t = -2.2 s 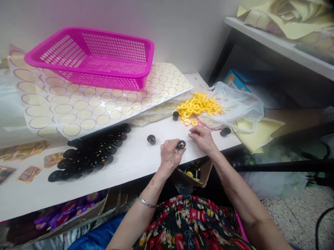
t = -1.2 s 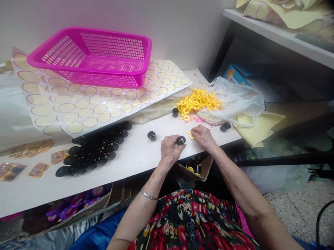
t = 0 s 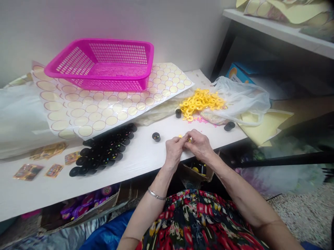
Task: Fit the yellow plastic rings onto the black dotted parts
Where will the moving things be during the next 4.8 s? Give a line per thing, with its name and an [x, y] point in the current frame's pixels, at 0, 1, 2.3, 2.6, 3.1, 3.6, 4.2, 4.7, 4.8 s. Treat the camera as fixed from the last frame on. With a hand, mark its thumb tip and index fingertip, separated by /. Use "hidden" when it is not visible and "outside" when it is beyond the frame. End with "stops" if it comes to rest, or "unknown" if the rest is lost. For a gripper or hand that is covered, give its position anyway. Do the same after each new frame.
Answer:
black dotted round part: [186, 140] hidden hidden hidden [222, 163] [224, 174] [216, 165] hidden hidden
yellow plastic ring with tab: [184, 138] [187, 145] [242, 144] [240, 154] [226, 159] [232, 175] [223, 166] hidden hidden
left hand: [185, 137]/[186, 143] [186, 139]/[188, 146] [237, 152]/[241, 143] [240, 163]/[239, 153] [227, 165]/[226, 156] [234, 184]/[235, 170] [223, 172]/[220, 162] [169, 146]/[164, 144] [162, 141]/[151, 137]
right hand: [185, 142]/[185, 140] [186, 141]/[187, 144] [241, 143]/[237, 140] [240, 150]/[236, 150] [224, 164]/[222, 155] [233, 177]/[222, 165] [221, 175]/[213, 159] [212, 165]/[207, 159] [207, 164]/[203, 160]

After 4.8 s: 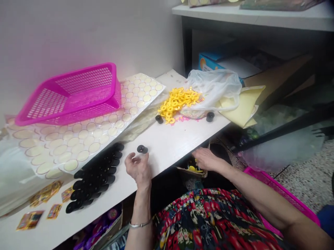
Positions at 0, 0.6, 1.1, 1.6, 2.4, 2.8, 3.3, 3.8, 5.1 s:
black dotted round part: [142, 149] [143, 150] [144, 146] [173, 137] [174, 138] [174, 137] [175, 137] stops
tiny pink plastic pin: hidden hidden hidden hidden hidden [185, 129] [185, 129] [192, 133] [175, 138]
left hand: [147, 152]/[136, 152] [152, 148]/[140, 144] [151, 145]/[146, 143] [178, 139]/[173, 134] [178, 140]/[174, 135] [179, 140]/[174, 135] [179, 140]/[175, 135] [179, 140]/[175, 135] [180, 141]/[179, 139]
right hand: [199, 161]/[195, 158] [191, 165]/[189, 157] unknown

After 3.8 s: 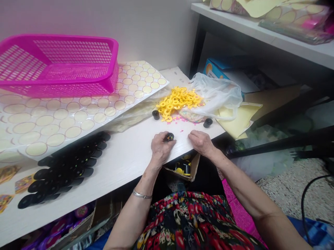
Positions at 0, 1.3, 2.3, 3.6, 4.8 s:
tiny pink plastic pin: [188, 136] [171, 138] [173, 138] hidden hidden
right hand: [192, 137]/[190, 142] [173, 137]/[171, 140] [178, 121]/[177, 122] [172, 134]/[174, 134] [173, 136]/[175, 137]

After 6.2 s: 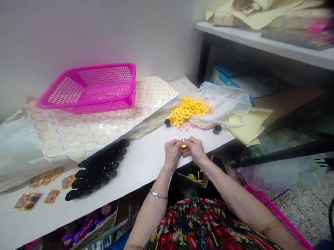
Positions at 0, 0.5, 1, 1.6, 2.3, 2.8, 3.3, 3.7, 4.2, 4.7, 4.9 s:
black dotted round part: [184, 147] [183, 145] [183, 147] [190, 158] [195, 160] [193, 159] [194, 167] [194, 170] hidden hidden hidden
yellow plastic ring with tab: [184, 145] [185, 141] [187, 143] [190, 155] [195, 156] [195, 155] [195, 164] [195, 168] [196, 166] [199, 170] [193, 165]
left hand: [184, 140]/[184, 144] [184, 140]/[183, 144] [183, 152]/[178, 142] [200, 160]/[194, 151] [196, 158]/[200, 153] [194, 161]/[197, 151] [199, 177]/[203, 165] [198, 178]/[203, 166] [199, 176]/[202, 170] [199, 179]/[201, 172] [195, 175]/[196, 167]
right hand: [183, 138]/[185, 144] [180, 145]/[185, 144] [187, 144]/[190, 142] [195, 151]/[195, 154] [196, 165]/[192, 156] [192, 162]/[192, 155] [194, 154]/[190, 158] [197, 172]/[192, 167] [195, 173]/[194, 166] [195, 180]/[193, 170] [193, 173]/[190, 167]

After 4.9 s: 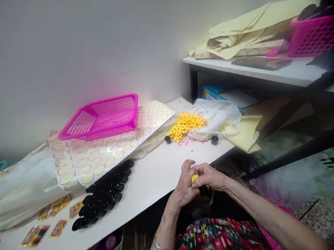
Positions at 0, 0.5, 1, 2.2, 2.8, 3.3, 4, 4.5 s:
black dotted round part: hidden [197, 174] [199, 175] [192, 168] hidden hidden [184, 173] [193, 180]
yellow plastic ring with tab: [195, 179] [196, 172] [199, 173] [194, 166] [191, 164] [188, 165] [187, 172] [194, 179]
left hand: [199, 191]/[199, 181] [205, 179]/[199, 173] [207, 183]/[205, 170] [201, 174]/[200, 160] [199, 171]/[198, 161] [198, 171]/[196, 167] [195, 175]/[191, 170] [194, 179]/[196, 173]
right hand: [195, 187]/[192, 182] [201, 182]/[193, 170] [208, 163]/[195, 170] [194, 169]/[191, 165] [190, 167]/[188, 163] [187, 172]/[185, 167] [189, 173]/[187, 169] [194, 190]/[184, 171]

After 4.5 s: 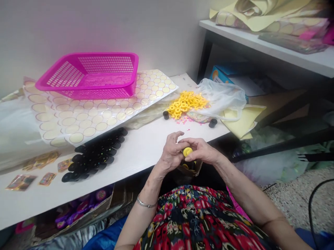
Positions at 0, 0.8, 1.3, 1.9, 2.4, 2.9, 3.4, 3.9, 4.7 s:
black dotted round part: [186, 153] [187, 151] [187, 149] [185, 149] [190, 147] [188, 152] [190, 148] [192, 151] [190, 156]
yellow plastic ring with tab: [187, 152] [192, 151] [191, 147] [190, 148] [192, 147] [191, 150] [193, 147] [194, 150] [192, 160]
left hand: [186, 152]/[190, 147] [195, 156]/[195, 151] [197, 154]/[195, 148] [194, 155]/[191, 147] [189, 151]/[190, 149] [190, 147]/[192, 151] [191, 148]/[190, 144] [192, 150]/[192, 146] [201, 180]/[194, 144]
right hand: [187, 160]/[180, 144] [196, 149]/[196, 148] [195, 155]/[189, 149] [193, 153]/[187, 146] [192, 150]/[187, 145] [192, 154]/[187, 147] [191, 151]/[188, 144] [195, 150]/[193, 149] [190, 165]/[184, 151]

